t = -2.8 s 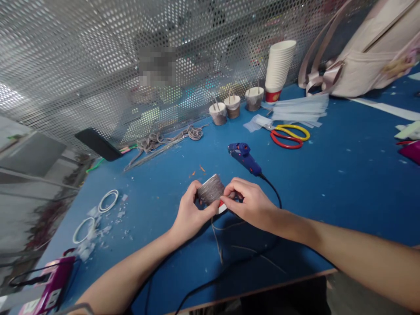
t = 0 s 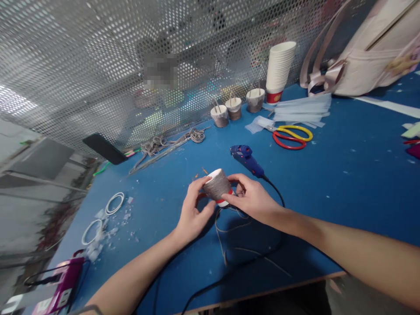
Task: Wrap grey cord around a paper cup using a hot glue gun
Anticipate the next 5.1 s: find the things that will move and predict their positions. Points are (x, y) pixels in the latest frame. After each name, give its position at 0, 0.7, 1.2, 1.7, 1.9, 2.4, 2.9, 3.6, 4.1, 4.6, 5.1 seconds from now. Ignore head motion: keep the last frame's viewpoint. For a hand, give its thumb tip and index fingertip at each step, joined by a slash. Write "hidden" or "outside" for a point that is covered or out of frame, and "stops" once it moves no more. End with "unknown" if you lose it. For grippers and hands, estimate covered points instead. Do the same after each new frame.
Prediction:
cord-wrapped paper cup with red stripe: (219, 187) (213, 187) (211, 183) (209, 182) (209, 182) (199, 174) stops
blue hot glue gun: (247, 159) (247, 159) (247, 159) (246, 157) (246, 157) (235, 180) (232, 188) (231, 194) (232, 190) (233, 188) (234, 186)
length of grey cord: (219, 230) (220, 230) (219, 228) (231, 217) (231, 216) (225, 211) stops
left hand: (213, 199)/(211, 180) (215, 199)/(207, 188) (212, 194)/(204, 186) (210, 192)/(203, 186) (210, 193)/(203, 185) (202, 183)/(194, 177) (203, 186)/(196, 180) stops
right hand: (223, 196)/(223, 182) (226, 195)/(226, 200) (227, 225)/(224, 217) (240, 165)/(248, 154) (246, 165)/(246, 163) (230, 187)/(233, 193) (230, 195)/(237, 203) (230, 200)/(236, 206) (230, 198)/(238, 205) (231, 195)/(240, 203) (231, 193)/(240, 203)

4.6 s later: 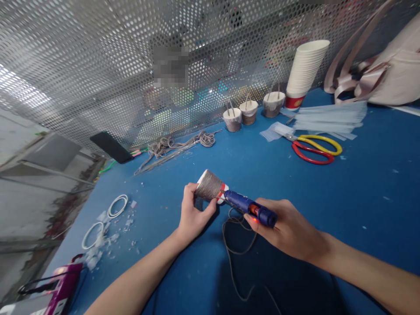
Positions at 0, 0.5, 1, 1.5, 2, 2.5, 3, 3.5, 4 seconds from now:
blue hot glue gun: (250, 207) (251, 205) (254, 198) (256, 193) (256, 196) (256, 189) (250, 205) (268, 167) (270, 177)
right hand: (247, 215)/(258, 226) (248, 213)/(258, 225) (250, 209)/(267, 223) (251, 204)/(269, 217) (249, 208)/(268, 220) (250, 200)/(261, 215) (245, 218)/(263, 229) (261, 175)/(264, 178) (274, 174)/(279, 170)

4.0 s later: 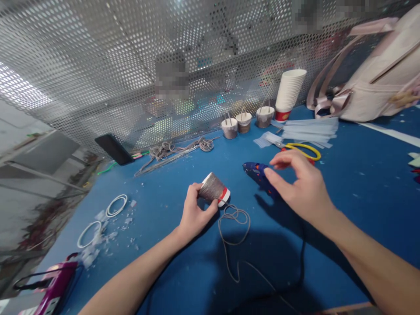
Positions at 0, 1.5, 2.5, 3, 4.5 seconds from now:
cord-wrapped paper cup with red stripe: (214, 189) (220, 202) stops
length of grey cord: (231, 224) (233, 244) stops
left hand: (214, 199)/(208, 191) (223, 210)/(219, 200) (223, 210)/(218, 202) (224, 211)/(217, 203) (221, 212)/(214, 203)
right hand: (263, 171)/(268, 168) (233, 209)/(235, 212) (235, 206)/(237, 211) stops

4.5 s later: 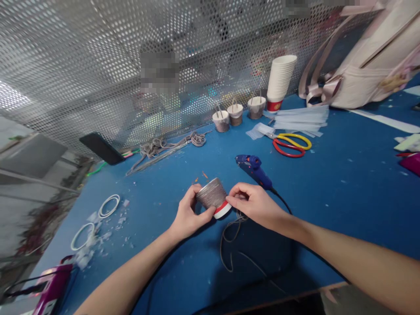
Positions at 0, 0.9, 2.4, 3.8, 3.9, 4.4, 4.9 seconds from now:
cord-wrapped paper cup with red stripe: (214, 197) (214, 199) (216, 193) (215, 197) (215, 197) (214, 197) (199, 183)
length of grey cord: (226, 236) (226, 238) (226, 238) (226, 238) (226, 238) (227, 237) (234, 227)
left hand: (213, 207)/(206, 198) (198, 192)/(200, 206) (216, 205)/(211, 200) (218, 206)/(207, 200) (217, 207)/(206, 201) (212, 204)/(203, 202) (198, 188)/(190, 189)
right hand: (227, 198)/(230, 203) (223, 212)/(221, 192) (228, 206)/(229, 215) (228, 202)/(230, 208) (228, 201)/(230, 207) (231, 195)/(232, 206) (270, 152)/(263, 151)

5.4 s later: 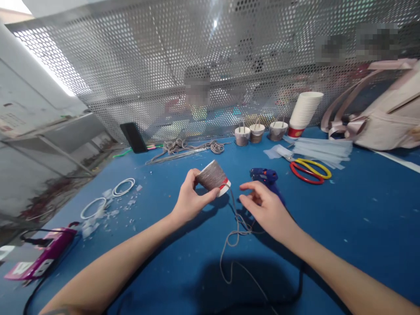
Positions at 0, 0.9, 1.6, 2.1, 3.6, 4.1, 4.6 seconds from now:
cord-wrapped paper cup with red stripe: (214, 178) (216, 179) (223, 182) (223, 182) (224, 188) stops
blue hot glue gun: (266, 179) (267, 180) (269, 193) (265, 198) (270, 200) (269, 204) (268, 204)
left hand: (217, 188)/(205, 183) (219, 190)/(212, 185) (229, 194)/(223, 190) (229, 194)/(224, 189) (228, 202)/(224, 192) stops
right hand: (240, 196)/(238, 190) (262, 191)/(265, 187) (260, 199)/(265, 211) (257, 205)/(267, 216) (261, 207)/(279, 222) (261, 213)/(274, 224) (259, 213)/(275, 225)

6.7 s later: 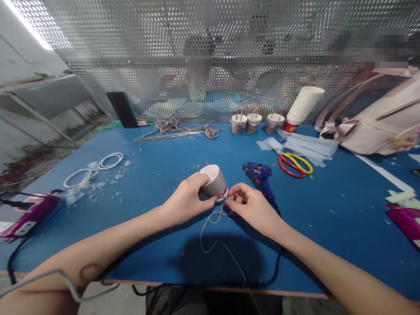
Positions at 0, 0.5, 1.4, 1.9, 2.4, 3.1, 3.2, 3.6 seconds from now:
cord-wrapped paper cup with red stripe: (215, 181) (217, 188) (217, 191) (217, 191) (218, 191) (221, 191) stops
length of grey cord: (213, 221) (208, 232) stops
left hand: (214, 197)/(207, 194) (219, 203)/(212, 199) (220, 202)/(212, 201) (219, 203)/(213, 200) (218, 204)/(210, 200) (211, 184)/(215, 188) (213, 183)/(218, 181) (218, 198)/(216, 191)
right hand: (225, 201)/(229, 199) (230, 199)/(229, 204) stops

